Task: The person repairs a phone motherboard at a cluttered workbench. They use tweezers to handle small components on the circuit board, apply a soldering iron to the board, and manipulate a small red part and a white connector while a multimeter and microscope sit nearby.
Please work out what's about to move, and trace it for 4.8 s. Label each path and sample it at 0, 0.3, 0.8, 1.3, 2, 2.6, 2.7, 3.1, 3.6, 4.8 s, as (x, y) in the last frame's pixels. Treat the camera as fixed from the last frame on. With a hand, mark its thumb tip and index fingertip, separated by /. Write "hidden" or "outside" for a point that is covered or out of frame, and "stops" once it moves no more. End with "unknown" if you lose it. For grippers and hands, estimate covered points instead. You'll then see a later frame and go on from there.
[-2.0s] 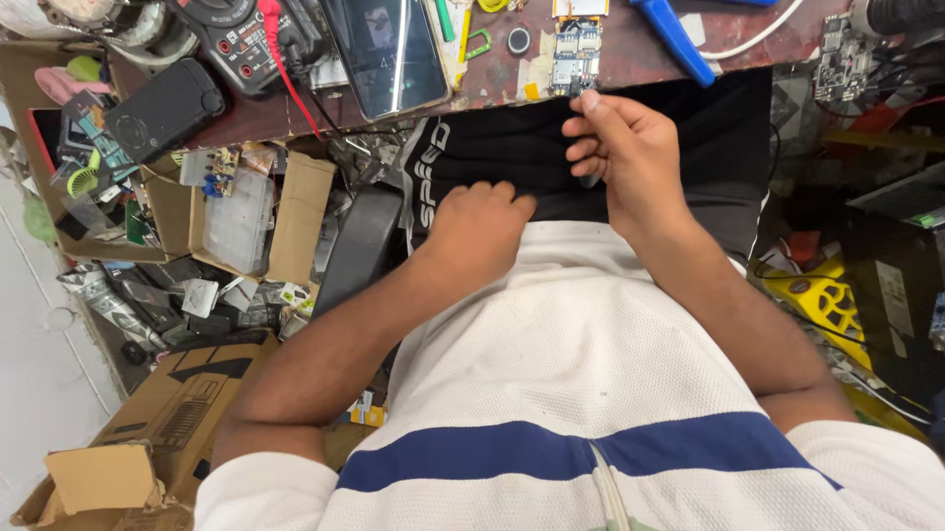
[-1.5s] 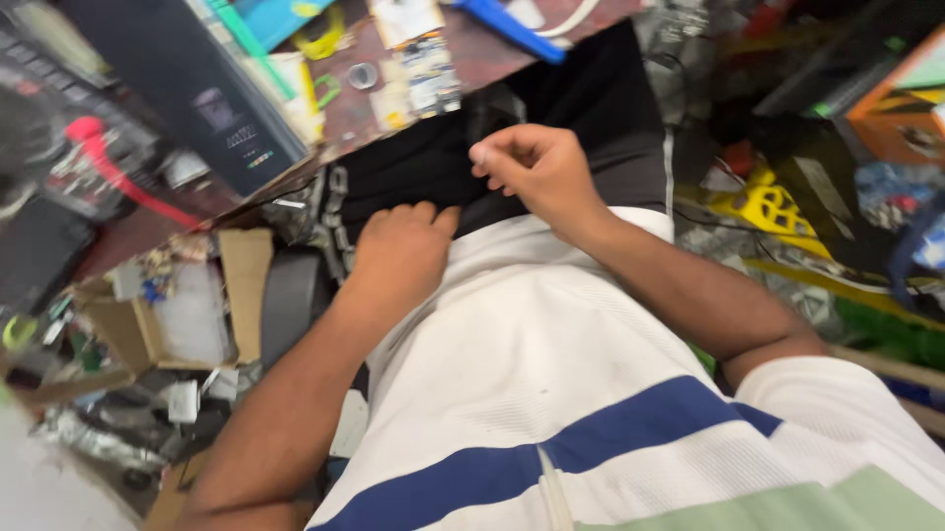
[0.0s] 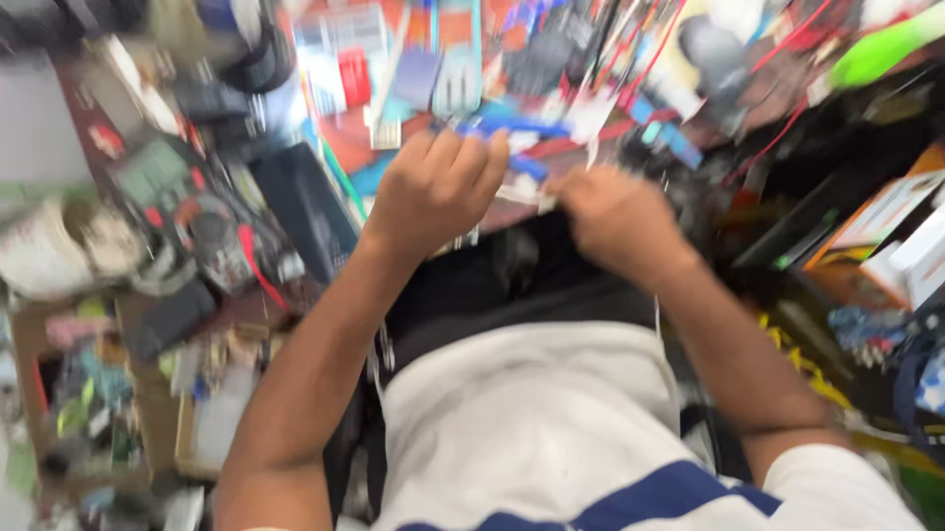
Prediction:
blue-handled wire cutters: (509, 139) (447, 27) (431, 36) stops
white USB cable: (569, 180) (579, 171) (593, 181) (554, 192) (587, 187) (592, 182) (592, 182) (586, 185) (589, 178) (597, 165)
small circuit board with attached silver cell: (457, 208) (457, 208) (457, 208) (460, 216) (502, 204) (503, 200) (503, 200) (500, 201) (503, 197) (493, 194)
left hand: (481, 161)/(494, 133) (431, 52)/(431, 33) (431, 164)/(467, 135) (456, 249)/(464, 206) (510, 233)/(490, 194) (504, 229)/(489, 199) (503, 228)/(489, 200) (508, 227)/(493, 203) (504, 231)/(494, 195) (504, 224)/(494, 192)
right hand: (577, 203)/(557, 189) (502, 226)/(513, 203) (536, 225)/(524, 210) (510, 235)/(504, 222) (551, 213)/(550, 211) (548, 215)/(546, 212) (545, 214)/(544, 211) (543, 218)/(545, 218) (542, 213)/(543, 211) (533, 217)/(547, 205)

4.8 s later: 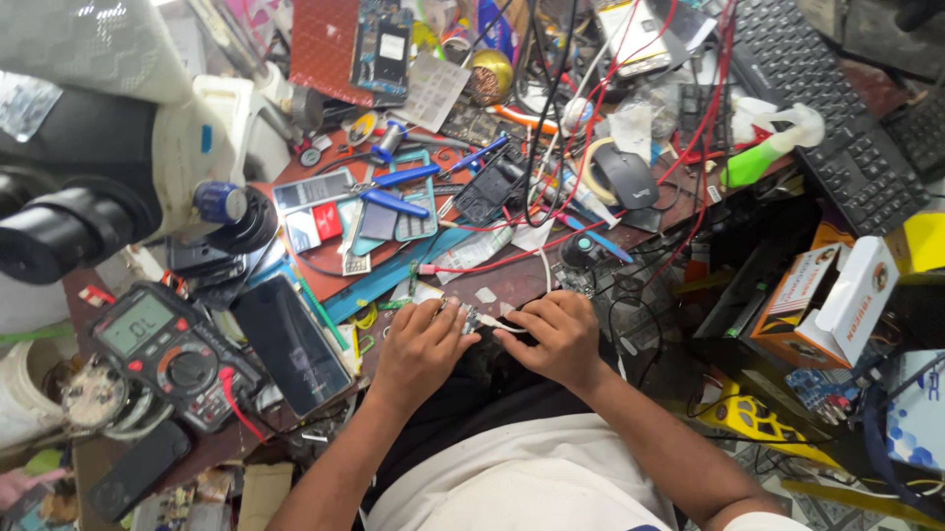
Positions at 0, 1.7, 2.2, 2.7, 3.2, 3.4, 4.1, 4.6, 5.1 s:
white USB cable: (546, 280) (559, 276) (555, 309) (555, 309) (555, 309) (555, 309) (557, 274) stops
left hand: (475, 338)/(462, 310) (383, 297)/(354, 312) (494, 450)/(493, 434) (491, 458)/(487, 427) (492, 453)/(488, 430) (493, 453)/(494, 425) (465, 348)/(472, 315) stops
right hand: (500, 329)/(510, 318) (514, 327)/(520, 318) (523, 412)/(524, 403) outside (507, 378)/(504, 361) (515, 315)/(507, 295) (514, 328)/(516, 317) stops

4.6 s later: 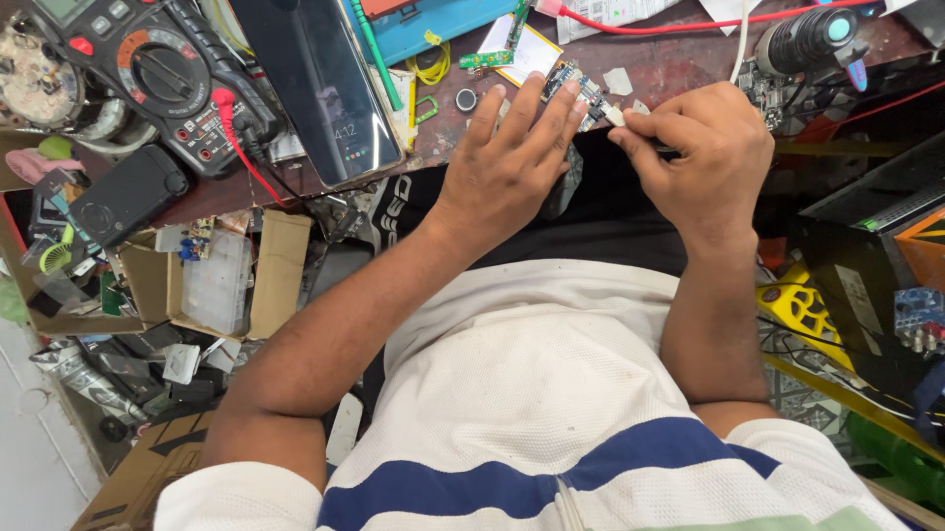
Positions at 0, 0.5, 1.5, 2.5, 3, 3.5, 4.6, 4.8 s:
white USB cable: (735, 71) (739, 64) (730, 63) (740, 60) (745, 68) (738, 79) (739, 100) (661, 149)
red phone battery: hidden hidden outside outside hidden hidden (602, 183) (575, 118)
left hand: (561, 153)/(575, 98) (556, 145)/(575, 97) (551, 183)/(569, 106) outside unknown
right hand: (623, 135)/(640, 126) (624, 129)/(639, 125) (606, 125)/(622, 120) (619, 126)/(636, 115) (621, 134)/(643, 123) (608, 146)/(631, 125) (624, 159)/(641, 149) (622, 151)/(642, 120)

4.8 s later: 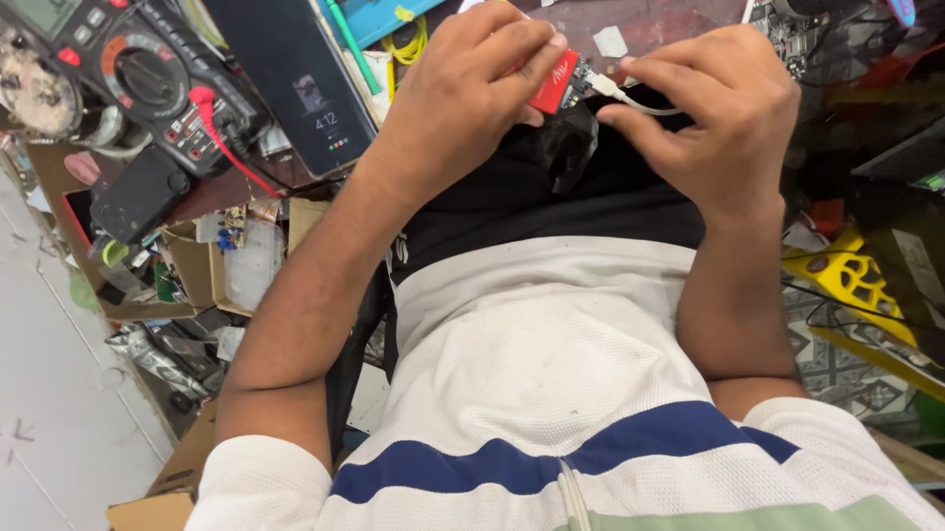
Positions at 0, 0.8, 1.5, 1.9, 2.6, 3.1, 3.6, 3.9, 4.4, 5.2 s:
white USB cable: (650, 108) (621, 77) (610, 76) (607, 76) (605, 73) outside (748, 15) (749, 13) (747, 16) (748, 6)
small circuit board with attached silver cell: (577, 83) (597, 79) (589, 84) (583, 85) (585, 80) (573, 67) stops
red phone battery: (551, 80) (574, 70) (567, 75) (565, 78) (578, 60) (536, 18) (528, 29) stops
left hand: (534, 123)/(556, 49) (545, 113)/(569, 51) (541, 109)/(554, 61) (537, 109)/(557, 64) (556, 82)/(574, 58) (573, 98)/(574, 49) (567, 100)/(563, 53) (568, 97)/(567, 52) stops
right hand: (609, 113)/(626, 76) (622, 101)/(627, 81) (620, 102)/(623, 83) (619, 102)/(623, 84) (611, 94)/(618, 84) (601, 93)/(615, 90) (590, 95)/(599, 76) (588, 95)/(600, 76) (588, 94)/(597, 75) (594, 102)/(607, 73)

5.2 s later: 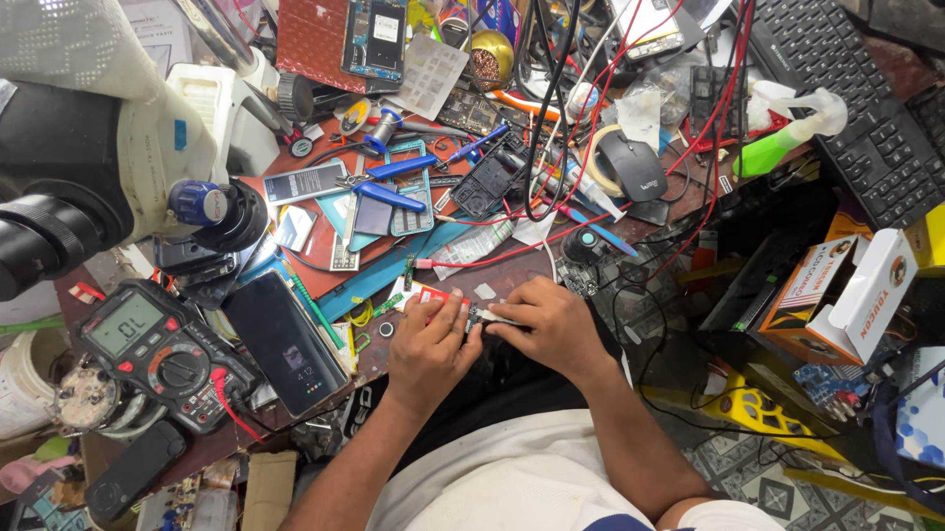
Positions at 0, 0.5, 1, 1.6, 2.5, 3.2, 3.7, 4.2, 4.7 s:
right hand: (492, 329)/(494, 311) (498, 329)/(498, 318) (505, 305)/(508, 294) (503, 304)/(497, 290) (513, 319)/(512, 312) (507, 310)/(503, 282) (496, 317)/(500, 304) (501, 313)/(501, 301) (508, 325)/(512, 299)

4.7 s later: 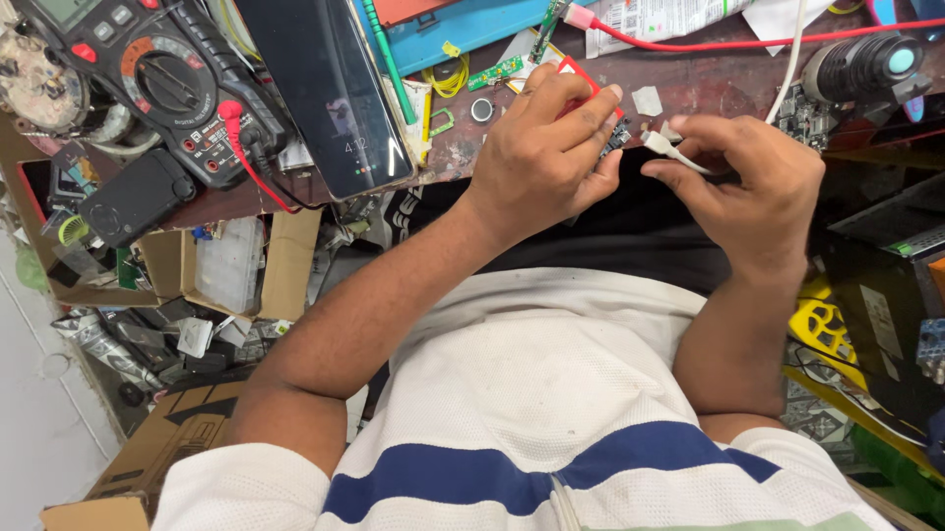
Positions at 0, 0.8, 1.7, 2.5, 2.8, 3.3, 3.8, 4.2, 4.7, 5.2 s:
white USB cable: (777, 103) (766, 112) (773, 113) (765, 119) (766, 119) (765, 121) (768, 112) (757, 104) stops
left hand: (615, 155)/(609, 119) (609, 156)/(606, 120) (611, 157)/(605, 120) (603, 157)/(608, 118) (608, 155)/(608, 118) (607, 156)/(610, 117) (611, 157)/(608, 118) (605, 152)/(607, 114) (596, 155)/(601, 119) (597, 154)/(602, 116)
right hand: (647, 163)/(679, 127) (644, 161)/(656, 159) (649, 159)/(657, 156) (639, 163)/(653, 167) (639, 162)/(651, 163) (637, 160)/(650, 158) (633, 156)/(646, 157) (623, 163)/(640, 160) stops

